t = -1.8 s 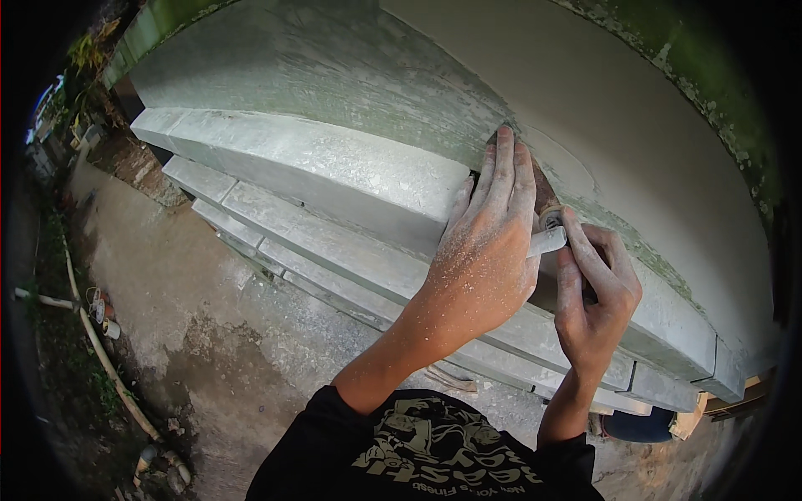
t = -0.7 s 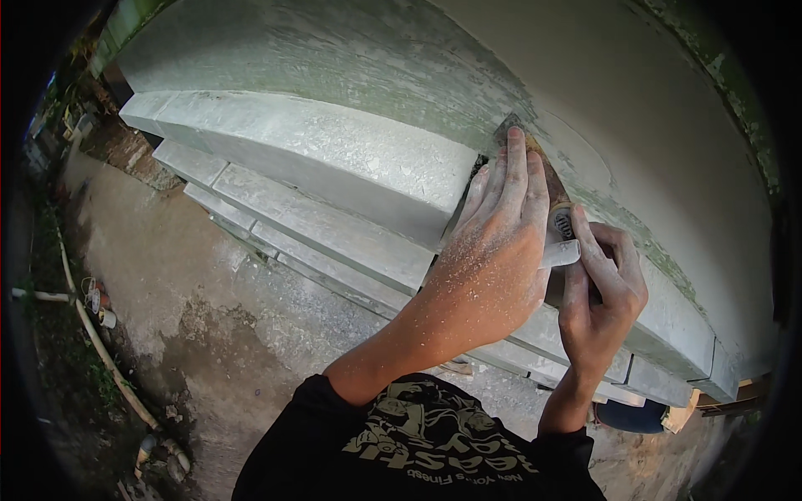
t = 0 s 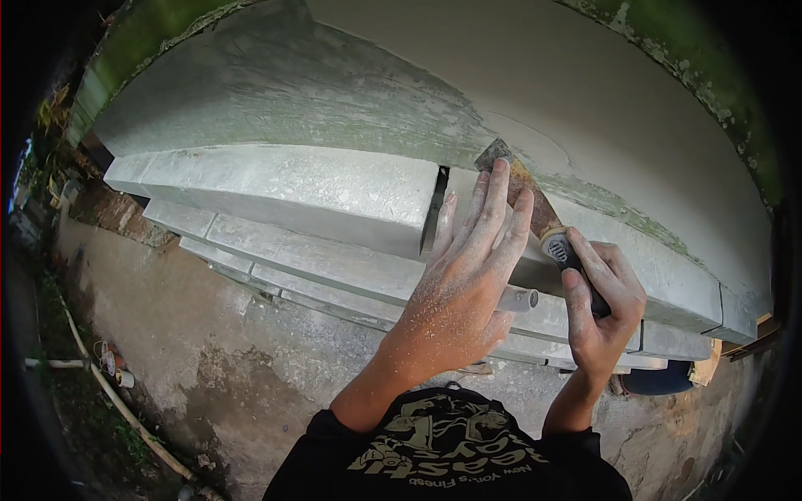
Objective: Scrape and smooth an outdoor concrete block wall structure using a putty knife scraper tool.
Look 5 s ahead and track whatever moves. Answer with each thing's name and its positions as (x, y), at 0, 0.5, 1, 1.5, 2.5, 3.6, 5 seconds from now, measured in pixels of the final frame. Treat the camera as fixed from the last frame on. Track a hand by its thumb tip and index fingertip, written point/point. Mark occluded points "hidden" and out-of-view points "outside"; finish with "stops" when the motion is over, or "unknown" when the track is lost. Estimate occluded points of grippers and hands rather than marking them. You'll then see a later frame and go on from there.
rusty putty knife with black handle: (549, 229) (601, 244) (602, 230) (608, 230) (612, 228) (598, 210) (601, 219)
small light gray tube: (518, 299) (570, 306) (567, 273) (589, 267) (589, 257) (600, 247) (575, 301)
left hand: (491, 296)/(513, 195) (534, 300)/(584, 216) (558, 259)/(553, 187) (576, 260)/(558, 185) (584, 259)/(547, 188) (587, 255)/(557, 185) (583, 283)/(565, 221)
right hand: (565, 281)/(573, 235) (613, 295)/(620, 246) (614, 272)/(615, 227) (618, 264)/(617, 222) (625, 269)/(626, 225) (615, 259)/(612, 218) (613, 267)/(618, 220)

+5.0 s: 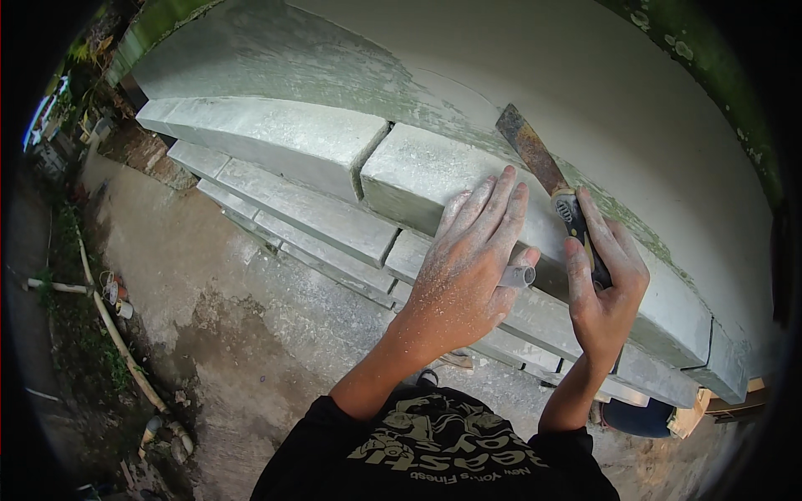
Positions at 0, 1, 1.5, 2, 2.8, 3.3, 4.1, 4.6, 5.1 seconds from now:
rusty putty knife with black handle: (560, 190) (573, 177) (551, 189) (537, 179) (535, 183) (550, 196) (547, 183) (536, 180) (521, 163)
small light gray tube: (516, 276) (519, 292) (514, 254) (502, 223) (498, 232) (505, 241) (510, 233) (508, 226) (504, 210)
left hand: (530, 258)/(516, 185) (535, 271)/(529, 188) (525, 235)/(506, 151) (512, 213)/(484, 127) (512, 216)/(486, 133) (514, 231)/(494, 146) (518, 225)/(487, 139) (514, 215)/(483, 128) (511, 204)/(476, 120)
right hand: (571, 249)/(581, 194) (582, 230)/(590, 176) (572, 237)/(576, 186) (559, 230)/(555, 177) (552, 240)/(547, 185) (571, 253)/(566, 192) (565, 241)/(556, 181) (560, 234)/(552, 175) (545, 213)/(533, 155)

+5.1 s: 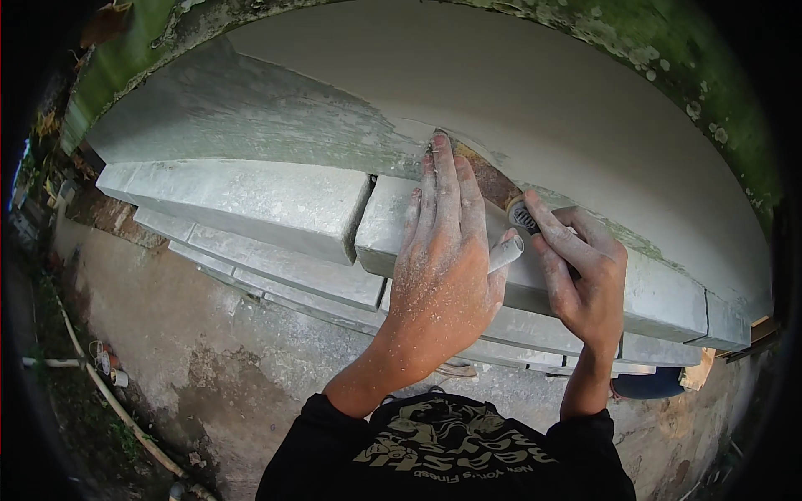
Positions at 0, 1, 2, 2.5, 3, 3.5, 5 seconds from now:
rusty putty knife with black handle: (515, 203) (513, 205) (466, 185) (552, 251) (552, 231) (551, 237) (527, 227)
small light gray tube: (504, 254) (499, 254) (465, 233) (519, 304) (527, 286) (530, 283) (498, 256)
left hand: (509, 245)/(464, 164) (499, 242)/(450, 162) (454, 240)/(409, 152) (512, 290)/(503, 209) (530, 273)/(498, 196) (533, 269)/(498, 190) (500, 280)/(466, 191)
right hand: (543, 247)/(527, 194) (538, 250)/(526, 195) (500, 228)/(483, 174) (567, 296)/(567, 244) (569, 269)/(569, 223) (566, 274)/(567, 229) (540, 271)/(542, 226)

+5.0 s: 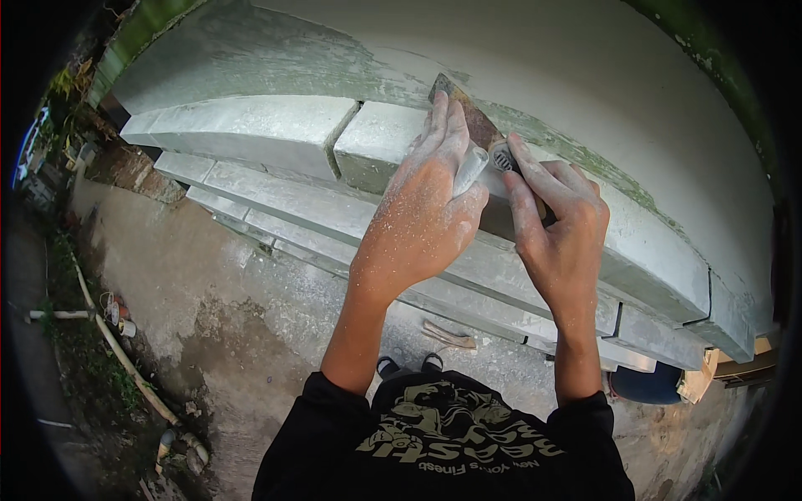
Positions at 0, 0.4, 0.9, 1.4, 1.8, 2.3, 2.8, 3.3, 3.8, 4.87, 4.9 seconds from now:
rusty putty knife with black handle: (496, 143) (508, 150) (499, 133) (491, 126) (499, 134) (515, 149) (517, 144) (507, 140) (505, 150) (521, 151) (521, 145)
small light gray tube: (469, 170) (485, 176) (480, 170) (475, 164) (489, 174) (496, 191) (498, 191) (491, 190) (486, 183) (509, 192) (511, 185)
left hand: (469, 192)/(440, 110) (476, 188)/(458, 103) unknown
right hand: (512, 188)/(512, 143) (530, 192)/(526, 143) (522, 175)/(511, 128) (514, 169)/(505, 119) (519, 169)/(516, 125) (535, 193)/(532, 146) (538, 186)/(537, 140) (526, 181)/(530, 137) (519, 193)/(516, 147) (533, 185)/(537, 142) (535, 179)/(539, 136)

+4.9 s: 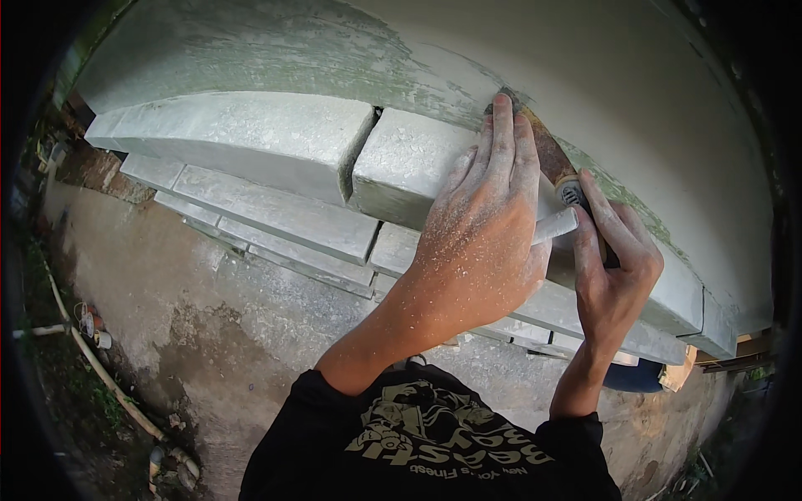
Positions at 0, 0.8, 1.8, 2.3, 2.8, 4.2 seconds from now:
rusty putty knife with black handle: (566, 179) (544, 144) (550, 158) (545, 158) (535, 148) hidden
small light gray tube: (554, 225) (560, 188) (561, 207) (551, 204) (538, 212) hidden
left hand: (532, 219)/(507, 113) (548, 192)/(488, 102) (544, 197)/(495, 96) (526, 201)/(487, 98) (498, 213)/(486, 104) (325, 429)/(322, 430)
right hand: (573, 216)/(585, 171) (560, 196)/(558, 145) (561, 214)/(567, 157) (556, 207)/(562, 155) (546, 198)/(551, 145) (462, 414)/(465, 421)

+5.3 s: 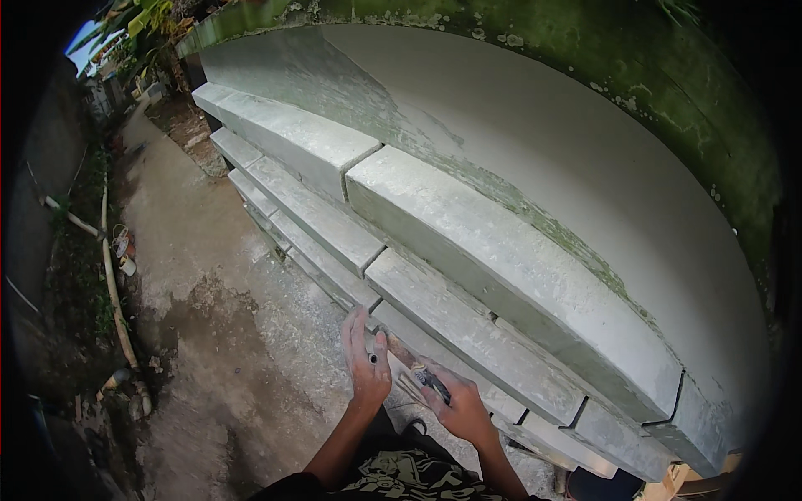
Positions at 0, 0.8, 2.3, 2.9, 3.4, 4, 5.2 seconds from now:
rusty putty knife with black handle: (417, 368) (503, 210) (500, 208) (501, 205) (500, 197) (502, 209) (508, 200)
small light gray tube: (372, 358) (499, 229) (506, 223) (505, 225) (505, 213) (502, 239) (500, 239)
left hand: (380, 336)/(366, 312) (498, 233)/(465, 168) (488, 237)/(459, 166) (486, 230)/(459, 166) (476, 222)/(461, 164) (477, 241)/(467, 176) (484, 233)/(467, 175)
right hand: (423, 394)/(423, 365) (518, 249)/(517, 195) (509, 245)/(507, 194) (514, 243)/(509, 192) (514, 240)/(509, 191) (516, 245)/(510, 197) (526, 245)/(519, 194)

